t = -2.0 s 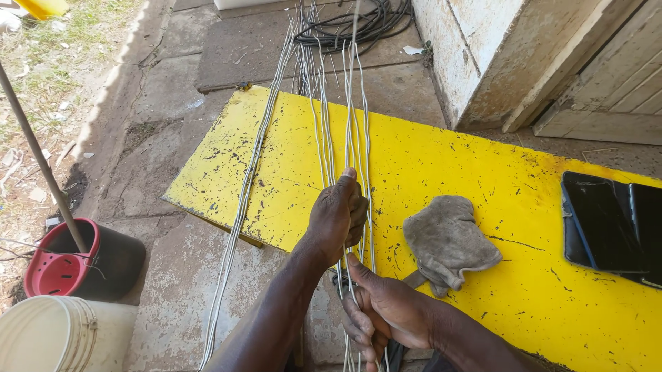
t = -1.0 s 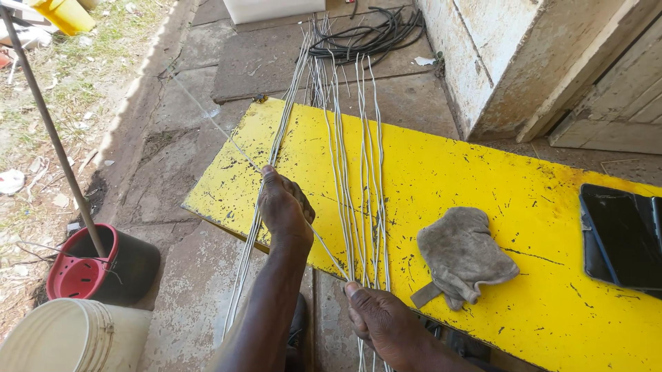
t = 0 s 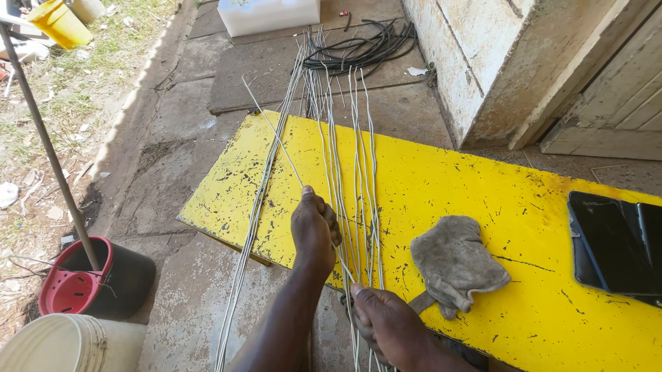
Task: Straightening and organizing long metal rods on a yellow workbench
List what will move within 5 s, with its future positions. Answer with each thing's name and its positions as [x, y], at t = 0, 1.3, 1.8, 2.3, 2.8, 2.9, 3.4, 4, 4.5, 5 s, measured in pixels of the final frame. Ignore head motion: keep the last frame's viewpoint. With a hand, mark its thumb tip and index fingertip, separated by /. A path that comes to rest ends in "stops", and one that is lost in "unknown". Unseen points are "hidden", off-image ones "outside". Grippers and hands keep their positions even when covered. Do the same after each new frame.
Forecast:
long thin metal rod: [331, 232] [304, 232] [292, 225] [287, 208] [284, 209] [284, 208] [287, 231] [308, 236] [285, 191] [253, 206]
left hand: [307, 189]/[318, 215] [277, 180]/[291, 199] [272, 187]/[281, 177] [274, 175]/[283, 162] [273, 179]/[283, 166] [273, 179]/[283, 166] [257, 180]/[268, 168] [298, 186]/[317, 186] [287, 201]/[293, 192] [250, 212]/[247, 200]
right hand: [357, 285]/[366, 317] [350, 303]/[347, 350] [350, 290]/[365, 331] [348, 293]/[365, 339] [341, 296]/[363, 340] [342, 296]/[363, 340] [352, 306]/[346, 329] [330, 352]/[321, 366] [345, 297]/[340, 315] [351, 294]/[358, 315]

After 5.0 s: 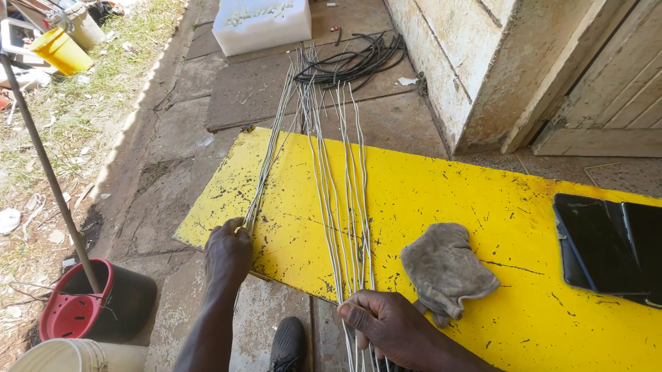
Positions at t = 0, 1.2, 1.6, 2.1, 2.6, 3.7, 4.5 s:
long thin metal rod: hidden hidden hidden hidden [368, 242] [367, 246] [375, 254]
bunch of wavy metal rods: [339, 222] [338, 232] [338, 239] [336, 240] [326, 237] stops
left hand: [243, 228]/[240, 217] [340, 227]/[325, 234] [344, 231]/[337, 247] [342, 239]/[334, 241] [331, 241]/[328, 230] [338, 232]/[334, 233] [340, 232]/[337, 235]
right hand: [342, 307]/[351, 327] [385, 255]/[378, 264] [384, 253]/[381, 268] [365, 306]/[345, 287] [379, 307]/[367, 303] [382, 291]/[385, 295] [400, 320]/[415, 326]

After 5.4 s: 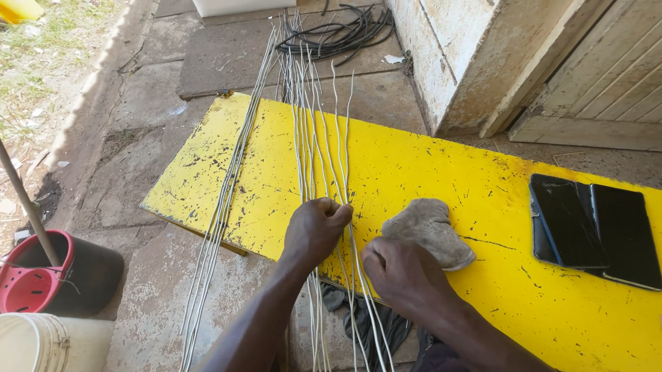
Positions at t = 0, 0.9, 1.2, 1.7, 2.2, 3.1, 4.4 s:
long thin metal rod: [349, 222] [297, 217] [288, 227] [290, 229] [333, 219] [318, 229] [311, 232]
left hand: [348, 208]/[337, 229] [246, 156]/[273, 189] [233, 159]/[261, 192] [234, 163]/[261, 199] [312, 180]/[328, 215] [290, 166]/[295, 203] [275, 163]/[288, 206]
right hand: [367, 254]/[374, 275] [345, 270]/[322, 246] [336, 282]/[313, 252] [324, 292]/[308, 257] [350, 253]/[333, 222] [340, 270]/[323, 234] [330, 271]/[318, 239]

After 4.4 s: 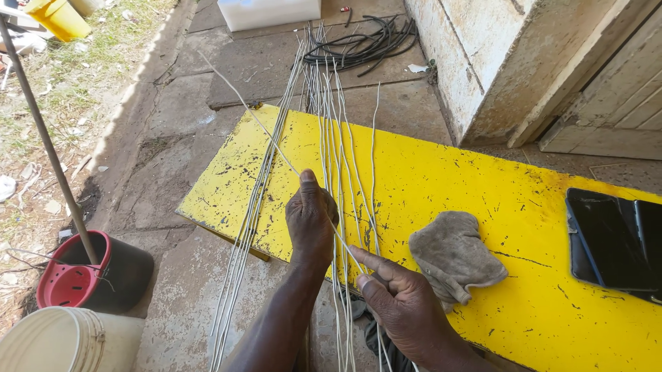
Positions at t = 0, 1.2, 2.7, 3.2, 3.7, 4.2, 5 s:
long thin metal rod: [341, 241] [364, 241] [363, 250] [364, 248] [364, 250] [348, 261] [341, 266]
left hand: [307, 173]/[319, 215] [314, 177]/[338, 202] [339, 182]/[350, 217] [331, 181]/[349, 217] [327, 186]/[342, 215] [294, 179]/[305, 198] [288, 178]/[300, 201]
right hand: [360, 280]/[347, 248] [376, 272]/[363, 233] [365, 271]/[357, 246] [367, 275]/[359, 239] [368, 275]/[356, 232] [359, 286]/[344, 251] [351, 292]/[336, 260]

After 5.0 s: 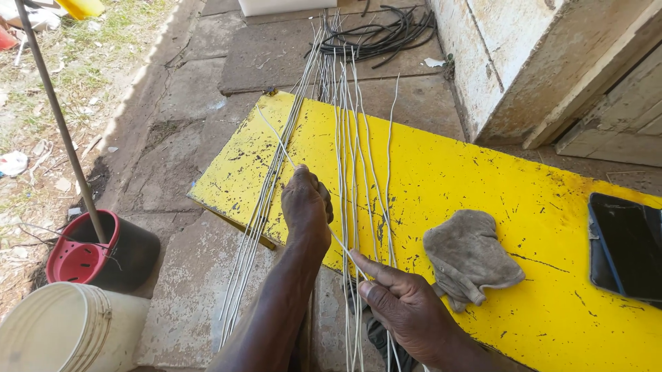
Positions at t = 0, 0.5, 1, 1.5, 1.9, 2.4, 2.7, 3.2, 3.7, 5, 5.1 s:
long thin metal rod: [352, 260] [351, 265] [365, 260] [362, 266] [362, 271] [363, 273] [369, 277] [406, 267] [406, 271] [380, 292] [380, 292]
left hand: [301, 169]/[313, 193] [302, 167]/[309, 196] [293, 164]/[326, 183] [292, 163]/[320, 186] [282, 165]/[313, 188] [295, 162]/[324, 189] [282, 159]/[314, 172] [360, 179]/[399, 196] [330, 163]/[347, 184] [308, 162]/[316, 195] [309, 162]/[316, 195]
right hand: [362, 288]/[348, 254] [361, 291]/[343, 263] [372, 278]/[356, 248] [369, 280]/[350, 249] [364, 281]/[349, 246] [365, 283]/[355, 247] [376, 293]/[358, 255] [396, 263]/[388, 220] [389, 258]/[374, 221] [365, 286]/[342, 254] [365, 286]/[342, 254]

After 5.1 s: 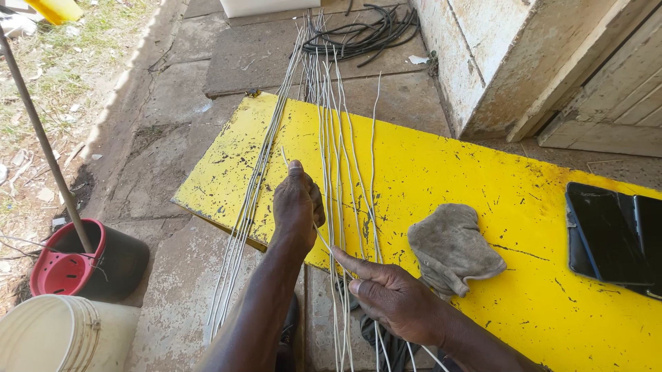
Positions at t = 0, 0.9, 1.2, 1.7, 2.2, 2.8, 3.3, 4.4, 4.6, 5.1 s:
long thin metal rod: [367, 289] [372, 283] [385, 283] [393, 280] [396, 280] [420, 281] [422, 282] [422, 281] [422, 280] [413, 285]
left hand: [293, 162]/[301, 195] [274, 160]/[304, 183] [308, 166]/[324, 201] [328, 167]/[340, 205] [315, 167]/[328, 193] [354, 185]/[352, 175] [364, 192]/[355, 188] [333, 170]/[358, 197] [330, 171]/[356, 199] [326, 171]/[345, 198]
right hand: [351, 284]/[328, 253] [362, 277]/[339, 241] [365, 265]/[347, 231] [371, 258]/[355, 228] [377, 259]/[362, 241] [396, 250]/[380, 221] [392, 246]/[374, 223] [400, 245]/[379, 238] [398, 248]/[379, 230] [384, 253]/[369, 228]

